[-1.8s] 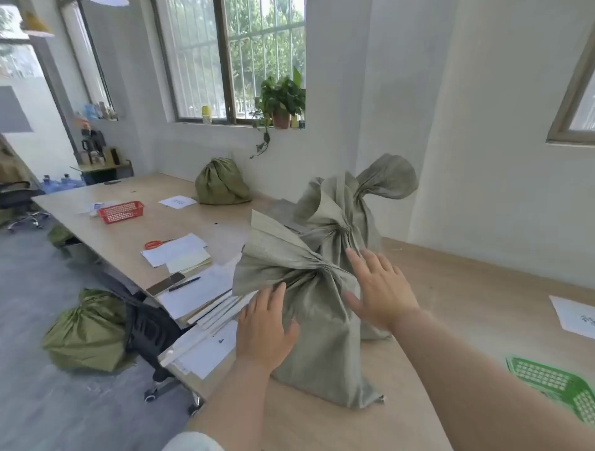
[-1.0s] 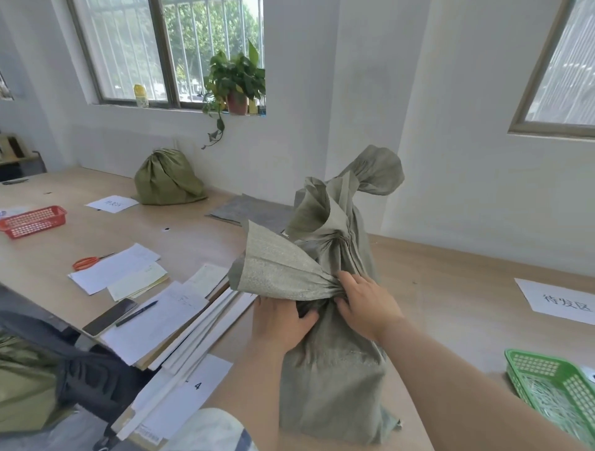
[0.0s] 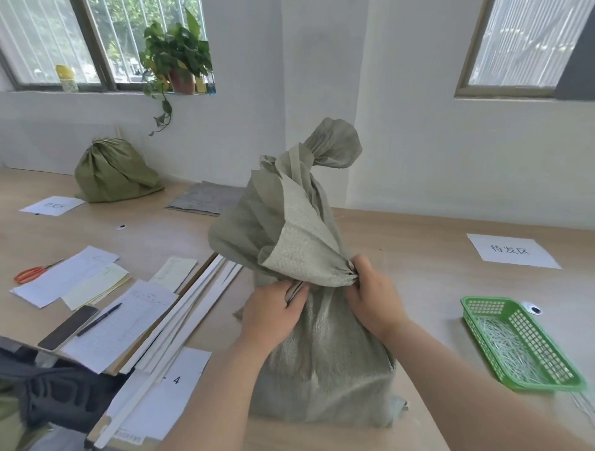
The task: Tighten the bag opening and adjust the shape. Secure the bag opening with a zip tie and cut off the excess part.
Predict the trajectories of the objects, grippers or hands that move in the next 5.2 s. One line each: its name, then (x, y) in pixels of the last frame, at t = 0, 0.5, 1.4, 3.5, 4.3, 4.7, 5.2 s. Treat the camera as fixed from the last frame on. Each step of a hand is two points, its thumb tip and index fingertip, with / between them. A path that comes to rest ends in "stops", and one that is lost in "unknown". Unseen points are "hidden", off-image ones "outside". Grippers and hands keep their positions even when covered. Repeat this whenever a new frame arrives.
gray-green woven sack: (318, 321) (436, 341) (499, 341) (500, 327) (478, 323) stops
left hand: (304, 285)/(292, 308) (432, 300)/(417, 324) (537, 306)/(481, 290) (549, 293)/(533, 278) (518, 284)/(503, 272) stops
right hand: (348, 281)/(351, 276) (487, 301)/(489, 297) (558, 299)/(555, 304) (551, 287)/(545, 271) outside/(590, 402) outside/(593, 415) outside

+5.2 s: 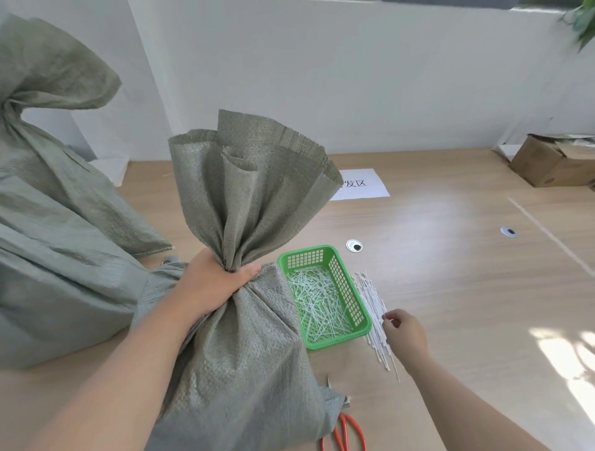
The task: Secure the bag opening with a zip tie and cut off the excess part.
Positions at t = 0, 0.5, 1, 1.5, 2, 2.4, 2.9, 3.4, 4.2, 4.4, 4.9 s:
gray-green woven sack: (242, 312) (236, 311) (225, 310) (238, 318) (232, 317) (226, 319) (220, 319) (205, 325) (210, 327) (209, 334) (205, 333)
white zip tie: (382, 314) (327, 229) hidden hidden hidden (213, 293) (221, 299) (222, 300) (224, 303) (226, 303) (224, 294)
left hand: (257, 265)/(249, 248) (248, 260)/(244, 244) (234, 258)/(235, 251) (233, 260)/(221, 275) (254, 274)/(233, 256) (259, 290)/(232, 271) (234, 272)/(223, 280) (220, 285)/(216, 294) (236, 293)/(222, 294) (231, 312)/(229, 299) (226, 291)/(218, 291)
right hand: (388, 324)/(381, 321) (332, 241)/(326, 247) (245, 259)/(251, 272) (244, 267)/(244, 268) (250, 272)/(250, 285) (238, 284)/(242, 298) (231, 291)/(235, 300) (198, 318)/(219, 315) (232, 295)/(239, 312) (231, 300)/(235, 315) (237, 299)/(230, 293)

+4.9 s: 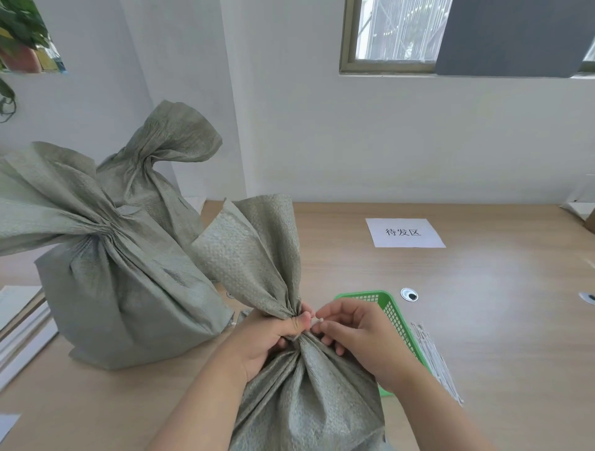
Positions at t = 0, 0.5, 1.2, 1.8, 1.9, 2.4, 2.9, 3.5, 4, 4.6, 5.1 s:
gray-green woven sack: (297, 353) (298, 352) (300, 357) (301, 358) (301, 359) (299, 360) (298, 359) (298, 362) (298, 364) (292, 367) (289, 372)
white zip tie: (312, 322) (312, 322) (312, 327) (314, 327) (314, 328) (312, 329) (314, 334) (320, 333) (315, 337) (313, 337) (307, 342)
left hand: (315, 319)/(310, 318) (319, 314)/(302, 326) (319, 323)/(306, 331) (320, 326)/(307, 329) (320, 326)/(308, 329) (321, 325)/(308, 331) (325, 328)/(316, 322) (321, 339)/(320, 334) (310, 339)/(308, 340) (307, 338)/(307, 334) (315, 344)/(302, 335)
right hand: (322, 328)/(317, 322) (328, 316)/(320, 319) (332, 318)/(320, 321) (332, 319)/(320, 323) (331, 319)/(319, 323) (330, 320)/(316, 323) (326, 323)/(327, 334) (326, 325)/(326, 338) (321, 334)/(316, 339) (336, 331)/(326, 332) (316, 349)/(337, 350)

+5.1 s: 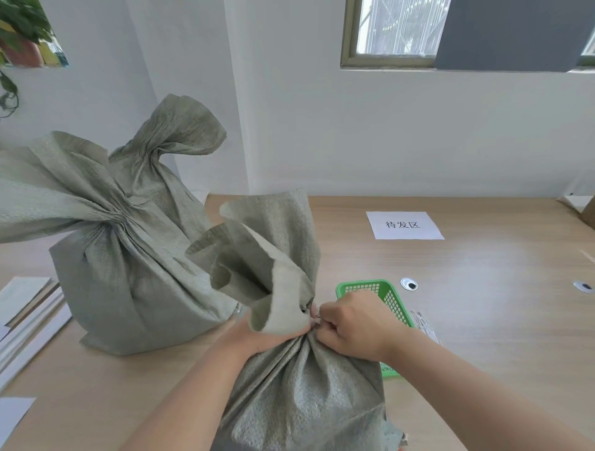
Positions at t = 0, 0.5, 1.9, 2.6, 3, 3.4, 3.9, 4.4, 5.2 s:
gray-green woven sack: (297, 348) (297, 337) (299, 331) (298, 329) (299, 326) (296, 324) (297, 324) (297, 326) (301, 333)
white zip tie: (314, 320) (315, 315) (317, 295) (317, 292) (314, 287) (313, 284) (313, 283) (316, 288) (315, 298)
orange-handled scissors: hidden hidden outside (420, 397) (403, 288) (353, 317) (346, 316) (351, 326) (355, 340)
left hand: (322, 321)/(309, 315) (314, 313)/(315, 314) (311, 298)/(311, 298) (313, 297)/(315, 293) (315, 291)/(303, 277) (313, 288)/(302, 277) (312, 290)/(302, 280) (315, 292)/(301, 283) (317, 301)/(297, 299)
right hand: (323, 326)/(343, 325) (324, 312)/(338, 319) outside (419, 410)/(426, 390) (390, 304)/(396, 282) (333, 298)/(341, 311) (324, 295)/(332, 307) (328, 305)/(337, 317) (330, 316)/(340, 324)

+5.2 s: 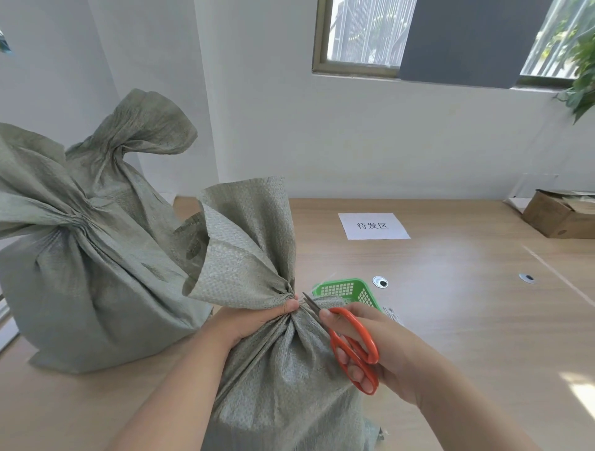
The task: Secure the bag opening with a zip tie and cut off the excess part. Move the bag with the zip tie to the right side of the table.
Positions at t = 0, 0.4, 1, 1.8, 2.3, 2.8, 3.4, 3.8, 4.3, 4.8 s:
gray-green woven sack: (284, 335) (284, 337) (285, 336) (287, 338) (286, 331) (287, 328) (285, 330) (280, 328) (280, 331) (244, 299)
white zip tie: (297, 299) (297, 298) (297, 298) (298, 302) (300, 296) (301, 296) (297, 297) (291, 295) (284, 290) (246, 246)
orange-handled scissors: (342, 337) (342, 339) (337, 340) (359, 340) (388, 398) (395, 441) (390, 445) (390, 445) (390, 445) hidden
left hand: (300, 302)/(278, 300) (306, 303)/(284, 299) (299, 305)/(283, 294) (303, 307)/(288, 295) (303, 300)/(289, 285) (307, 298)/(291, 280) (299, 299)/(287, 280) (267, 303)/(249, 276) (251, 438)/(226, 356) (201, 379)/(191, 307)
right hand: (316, 315)/(324, 323) (316, 317)/(323, 326) (312, 320)/(321, 326) (332, 323)/(343, 316) (381, 391)/(389, 387) (393, 441)/(403, 443) (370, 359)/(367, 349) (329, 370)/(348, 307) (319, 370)/(346, 314) (287, 339)/(307, 291)

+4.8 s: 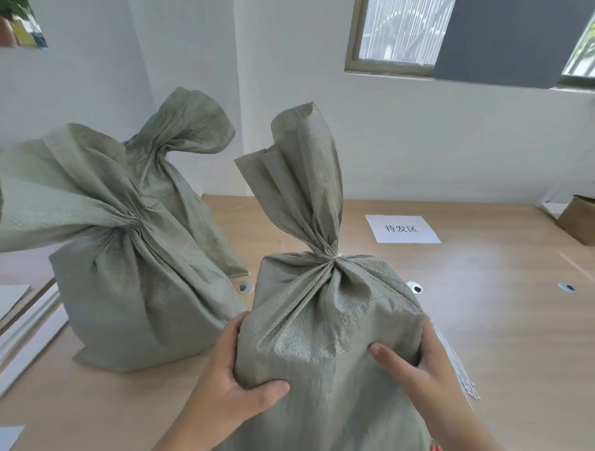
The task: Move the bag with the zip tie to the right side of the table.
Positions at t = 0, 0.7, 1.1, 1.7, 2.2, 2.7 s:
gray-green woven sack: (325, 312) (335, 165) (323, 173) (318, 182) stops
white zip tie: (334, 258) (341, 128) (328, 149) (324, 158) stops
left hand: (287, 395)/(269, 318) (323, 190)/(304, 160) (315, 197)/(299, 170) (308, 206)/(292, 179) (309, 200)/(293, 170) (310, 201)/(296, 172)
right hand: (371, 356)/(384, 304) (361, 176)/(373, 156) (344, 185)/(354, 168) (341, 196)/(350, 177) (342, 196)/(351, 171) (344, 196)/(358, 171)

